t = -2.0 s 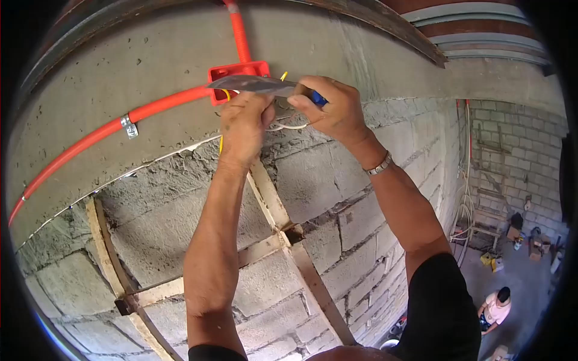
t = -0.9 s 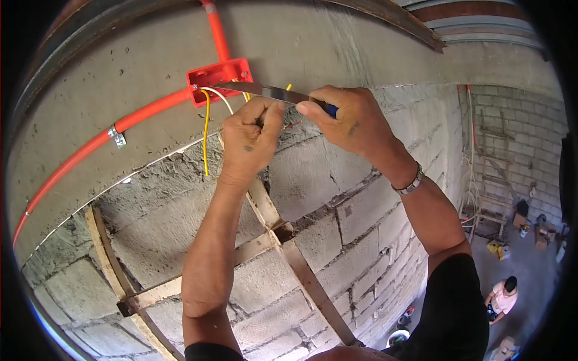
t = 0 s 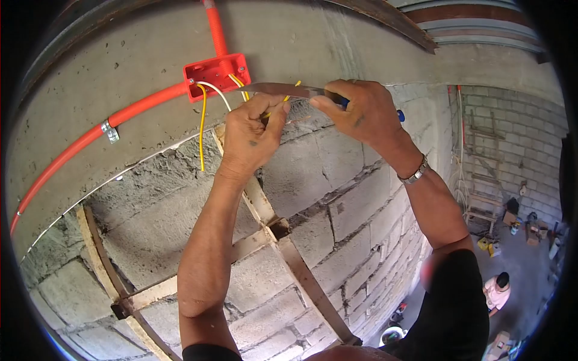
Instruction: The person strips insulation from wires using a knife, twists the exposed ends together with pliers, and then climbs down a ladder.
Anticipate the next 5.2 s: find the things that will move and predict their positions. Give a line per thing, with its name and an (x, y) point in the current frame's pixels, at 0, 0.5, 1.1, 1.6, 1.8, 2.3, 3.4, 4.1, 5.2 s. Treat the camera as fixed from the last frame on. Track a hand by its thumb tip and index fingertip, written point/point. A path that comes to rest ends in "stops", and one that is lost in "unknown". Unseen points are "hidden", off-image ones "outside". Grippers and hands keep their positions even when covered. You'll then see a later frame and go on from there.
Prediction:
blue-handled knife: (312, 92) (384, 77) (370, 134) (313, 147) (311, 148) (322, 164) (448, 96) (440, 108) (410, 136)
yellow wire: (284, 99) (264, 114) (278, 93) (281, 95) (281, 95) (284, 98) (291, 100) (291, 106) (248, 99)
left hand: (287, 104)/(286, 103) (276, 111)/(275, 114) (278, 99)/(281, 93) (280, 101)/(283, 95) (279, 101)/(283, 95) (281, 107)/(282, 99) (283, 109)/(284, 107) (285, 112)/(283, 110) (285, 116)/(294, 106)
right hand: (313, 103)/(331, 94) (381, 84)/(396, 90) (378, 136)/(363, 155) (314, 125)/(304, 152) (311, 125)/(304, 150) (299, 101)/(304, 108) (353, 89)/(353, 88) (344, 107)/(343, 103) (333, 114)/(338, 112)

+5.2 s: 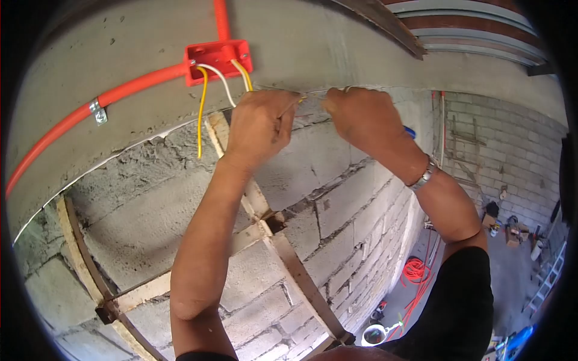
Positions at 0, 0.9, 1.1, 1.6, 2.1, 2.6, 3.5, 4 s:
blue-handled knife: (409, 133) (312, 70) (315, 69) (316, 71) (368, 165) (335, 277) (337, 282) (333, 280)
yellow wire: (250, 86) (276, 79) (273, 78) (280, 82) (285, 86) (298, 73) (270, 91) (270, 91)
yellow wire: (201, 111) (201, 111) (201, 111) (201, 111) (201, 111) (201, 111) (201, 111) (216, 35)
left hand: (288, 105)/(298, 96) (271, 82)/(287, 76) (269, 79)/(284, 78) (276, 85)/(286, 81) (286, 93)/(288, 89) (294, 99)/(290, 77) (214, 125)/(227, 99) (229, 37)/(233, 46)
right hand: (336, 107)/(340, 106) (290, 70)/(280, 67) (292, 72)/(284, 77) (295, 72)/(292, 78) (362, 164)/(349, 175) (333, 283)/(314, 298) stops

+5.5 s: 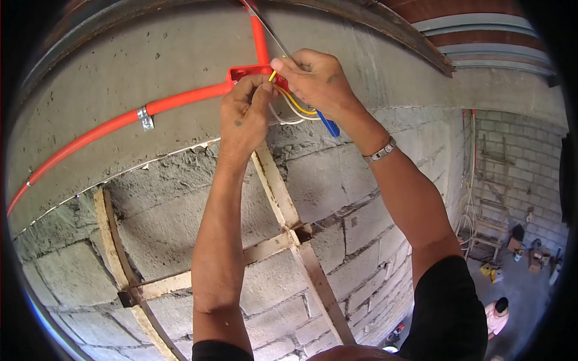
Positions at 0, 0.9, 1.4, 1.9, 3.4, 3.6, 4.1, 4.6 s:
blue-handled knife: (294, 61) (257, 72) (258, 78) (253, 80) (302, 67) (276, 89) (264, 86) (262, 82)
yellow wire: (272, 79) (260, 62) (258, 66) (258, 67) (262, 82) (259, 78) (255, 74) (252, 70)
left hand: (269, 84)/(275, 84) (253, 77)/(261, 80) (251, 79)/(260, 82) (251, 82)/(259, 83) (262, 86)/(266, 82) (252, 91)/(261, 90) (247, 88)/(254, 94) (242, 89)/(247, 95)
right hand: (272, 59)/(284, 75) (263, 80)/(286, 80) (264, 89)/(289, 88) (257, 90)/(278, 88) (308, 76)/(328, 71) (273, 101)/(295, 95) (261, 98)/(281, 90) (258, 94)/(274, 83)

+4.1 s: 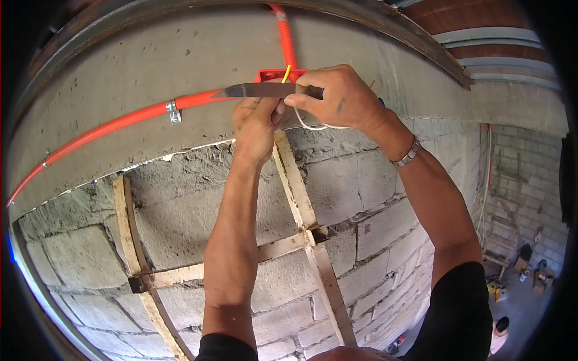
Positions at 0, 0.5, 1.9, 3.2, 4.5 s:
blue-handled knife: (294, 90) (291, 86) (330, 85) (318, 97) (344, 170)
yellow wire: (284, 79) (281, 75) (297, 78) (304, 86) (297, 98)
left hand: (277, 91)/(284, 97) (272, 92)/(276, 97) (295, 83)/(300, 102) (295, 99)/(303, 107) (296, 106)/(295, 99)
right hand: (290, 101)/(309, 96) (287, 97)/(302, 88) (318, 93)/(341, 86) (312, 109)/(335, 105) (342, 145)/(335, 169)

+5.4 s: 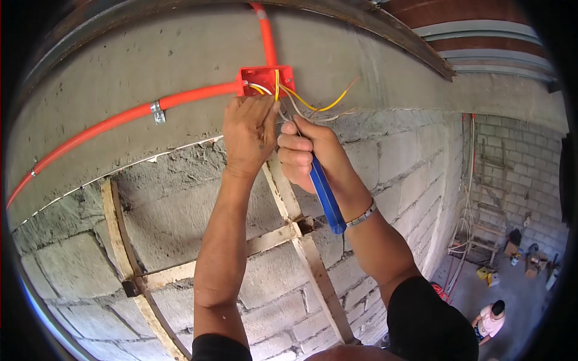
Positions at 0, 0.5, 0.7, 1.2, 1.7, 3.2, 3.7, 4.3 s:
blue-handled knife: (312, 161) (311, 168) (303, 160) (364, 116) (347, 124) (290, 119) (314, 118) (314, 111)
yellow wire: (276, 96) (279, 97) (274, 93) (283, 105) (289, 117) (253, 96) (257, 98) (280, 105)
left hand: (278, 104)/(275, 97) (279, 107)/(275, 100) (274, 107)/(271, 100) (282, 112)/(279, 107) (281, 123)/(281, 118) (274, 122)/(275, 119) (281, 119)/(279, 116) (279, 114)/(279, 110)
right hand: (296, 113)/(291, 128) (295, 115)/(299, 122) (289, 105)/(293, 111) (373, 43)/(372, 49) (359, 135)/(369, 140) (314, 131)/(315, 131) (307, 127)/(317, 135) (308, 122)/(316, 132)

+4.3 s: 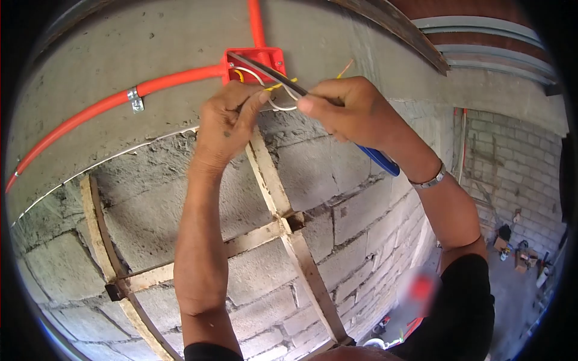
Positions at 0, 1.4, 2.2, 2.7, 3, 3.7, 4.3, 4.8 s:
blue-handled knife: (307, 95) (335, 65) (392, 71) (370, 201) (338, 195) (246, 152) hidden hidden
yellow wire: (268, 89) (273, 102) (277, 100) (258, 98) stops
left hand: (267, 98)/(267, 95) (272, 107)/(273, 106) (273, 108)/(274, 104) (320, 163)/(327, 142) (300, 205)/(299, 198) (219, 175)/(226, 152) unknown
right hand: (301, 106)/(309, 119) (309, 69)/(327, 75) (378, 39)/(374, 53) (355, 203)/(367, 210) (323, 202)/(334, 199) (246, 165)/(253, 151) unknown

